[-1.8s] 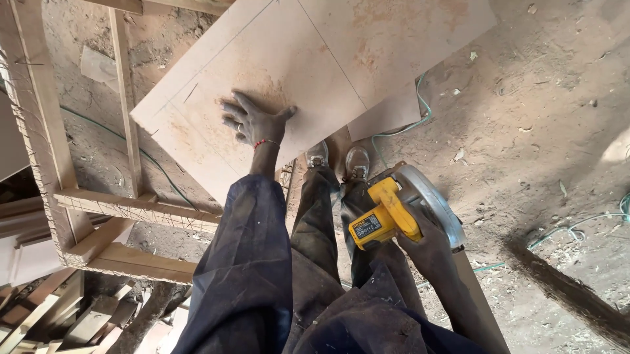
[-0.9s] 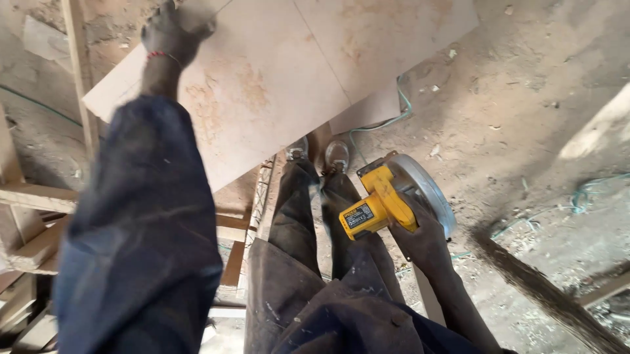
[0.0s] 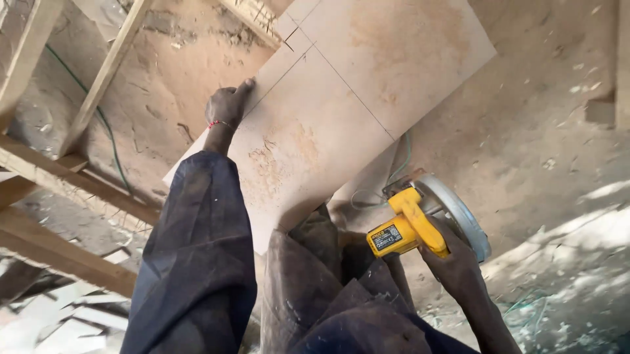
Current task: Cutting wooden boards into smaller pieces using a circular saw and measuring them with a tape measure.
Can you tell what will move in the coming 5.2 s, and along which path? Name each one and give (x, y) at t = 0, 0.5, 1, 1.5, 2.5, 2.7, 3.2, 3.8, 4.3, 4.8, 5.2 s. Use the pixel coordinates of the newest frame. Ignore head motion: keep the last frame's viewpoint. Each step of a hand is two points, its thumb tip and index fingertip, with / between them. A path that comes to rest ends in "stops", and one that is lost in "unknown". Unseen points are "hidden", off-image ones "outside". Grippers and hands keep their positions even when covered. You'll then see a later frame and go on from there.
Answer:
yellow circular saw: (425, 218) (457, 175) (520, 162) (521, 130) (431, 83) (430, 81) (425, 82) (422, 80) (415, 73) (402, 62) (390, 51)
pencil-marked wooden board: (330, 103) (325, 77) (333, 81) (327, 72) (313, 68) (312, 71) (307, 72) (306, 71) (303, 69) (300, 65) (296, 59)
left hand: (252, 79)/(242, 107) (251, 60)/(229, 59) (331, 104)/(273, 81) (332, 105)/(266, 77) (327, 98)/(260, 68) (325, 99)/(259, 70) (323, 101)/(256, 71) (322, 101)/(254, 72) (321, 103)/(255, 72) (316, 110)/(262, 73) (317, 119)/(272, 77)
right hand: (422, 246)/(427, 217) (460, 213)/(462, 177) (537, 200)/(525, 162) (527, 167)/(516, 128) (427, 151)/(425, 99) (425, 150)/(424, 99) (423, 150)/(420, 100) (419, 148)/(414, 97) (412, 141)/(408, 90) (398, 134)/(393, 80) (386, 120)/(373, 70)

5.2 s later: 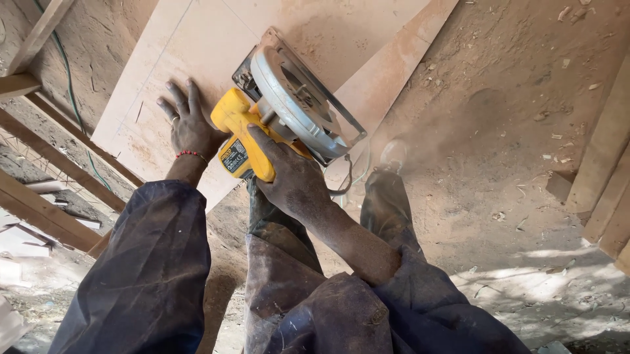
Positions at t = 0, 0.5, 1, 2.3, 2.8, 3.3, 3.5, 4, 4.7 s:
yellow circular saw: (279, 108) (256, 84) (230, 65) outside outside outside (137, 6) (259, 127) (301, 169)
pencil-marked wooden board: (222, 67) (218, 64) (229, 67) (224, 70) (196, 108) (178, 118) (181, 121) (183, 112) (220, 110)
left hand: (234, 133)/(189, 80) (213, 125)/(190, 83) (216, 138)/(192, 96) (218, 124)/(184, 95) (221, 120)/(185, 91) (243, 134)/(191, 83) (242, 134)/(193, 82) (234, 134)/(188, 82) (159, 172)/(169, 175)
right hand: (258, 175)/(251, 126) (233, 150)/(222, 98) (207, 123)/(193, 68) (118, 56)/outside outside (104, 1)/outside (137, 27)/outside (270, 178)/(264, 130) (308, 214)/(314, 168)

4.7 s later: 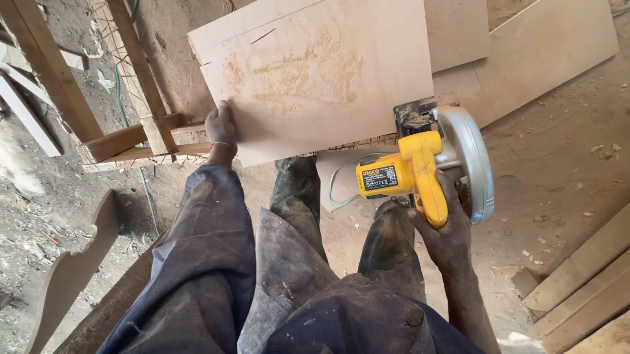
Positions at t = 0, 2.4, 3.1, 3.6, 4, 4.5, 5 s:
yellow circular saw: (428, 165) (462, 253) (465, 244) (456, 172) (462, 179) (456, 172) (451, 168)
pencil-marked wooden board: (315, 74) hidden (364, 55) (370, 54) (379, 46) (374, 45) (369, 42)
right hand: (412, 209)/(442, 170) (456, 263)/(474, 248) (441, 274)/(463, 247) (417, 213)/(448, 181) (411, 219)/(448, 189) (402, 215)/(439, 185) (399, 212)/(434, 181)

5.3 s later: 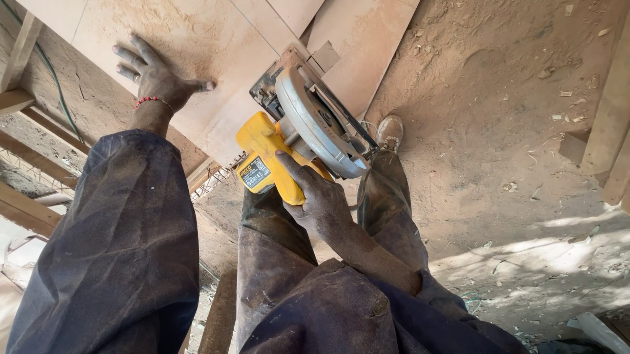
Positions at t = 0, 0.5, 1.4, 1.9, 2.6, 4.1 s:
yellow circular saw: (300, 126) (296, 125) (273, 100) (251, 83) (213, 51) outside
pencil-marked wooden board: (194, 51) (193, 48) (170, 28) (160, 24) (159, 25) (175, 29)
left hand: (217, 83)/(127, 38) (218, 90)/(127, 38) (208, 107)/(138, 38) (204, 108)/(145, 43) (183, 98)/(154, 50) (190, 96)/(150, 51)
right hand: (284, 197)/(282, 154) (280, 194)/(278, 151) (254, 173)/(246, 125) (230, 159)/(219, 104) (193, 123)/(179, 66) (93, 32)/outside

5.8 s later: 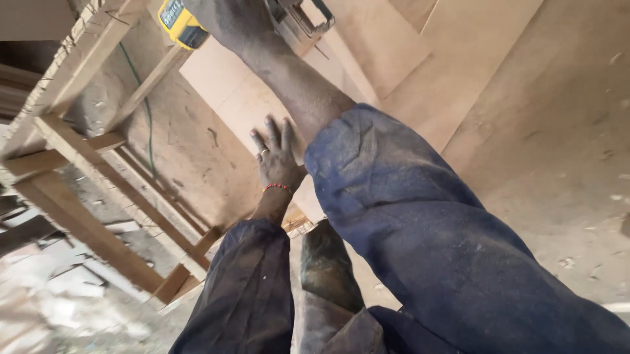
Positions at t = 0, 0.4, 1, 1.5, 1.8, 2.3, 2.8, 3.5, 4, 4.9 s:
yellow circular saw: hidden (289, 49) (429, 192) (451, 257) (451, 251) (454, 241) (450, 223) (438, 217) (437, 214) (429, 206)
pencil-marked wooden board: (271, 103) (283, 125) (300, 129) (338, 137) (339, 135) (348, 142) (351, 144) (347, 144) (347, 144) (343, 141)
left hand: (303, 164)/(287, 119) (313, 171)/(281, 127) (268, 141)/(239, 126) (299, 112)/(293, 99) (339, 157)/(292, 123) (360, 189)/(310, 146) (361, 187)/(309, 145) (356, 186)/(306, 145) (355, 186)/(307, 146) (341, 203)/(308, 150)

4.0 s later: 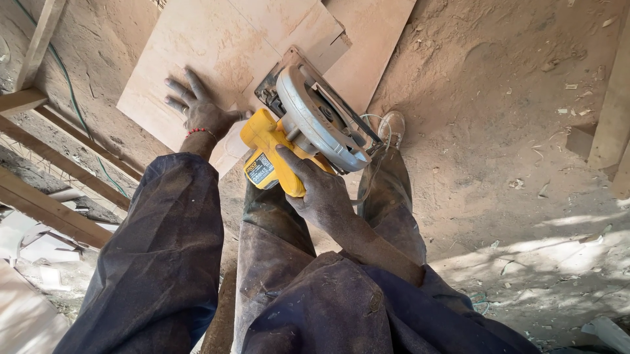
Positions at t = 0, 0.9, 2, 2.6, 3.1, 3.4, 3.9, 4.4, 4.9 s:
yellow circular saw: (305, 126) (295, 117) (263, 87) (235, 64) (210, 42) (194, 28) (168, 6) outside outside
pencil-marked wooden board: (231, 65) (230, 62) (224, 59) (225, 60) (224, 58) (219, 56) (220, 61) (210, 80) (210, 84)
left hand: (251, 113)/(184, 69) (243, 134)/(190, 75) (226, 124)/(197, 80) (211, 129)/(203, 89) (214, 128)/(207, 101) (217, 128)/(209, 108) (222, 125)/(214, 115) (241, 132)/(200, 94) (245, 139)/(202, 86)
right hand: (287, 189)/(278, 147) (276, 182)/(266, 138) (242, 157)/(232, 110) (215, 134)/(200, 83) (180, 108)/(174, 59) (171, 96)/(153, 40) (141, 71)/(120, 13) (94, 28)/outside (125, 37)/outside

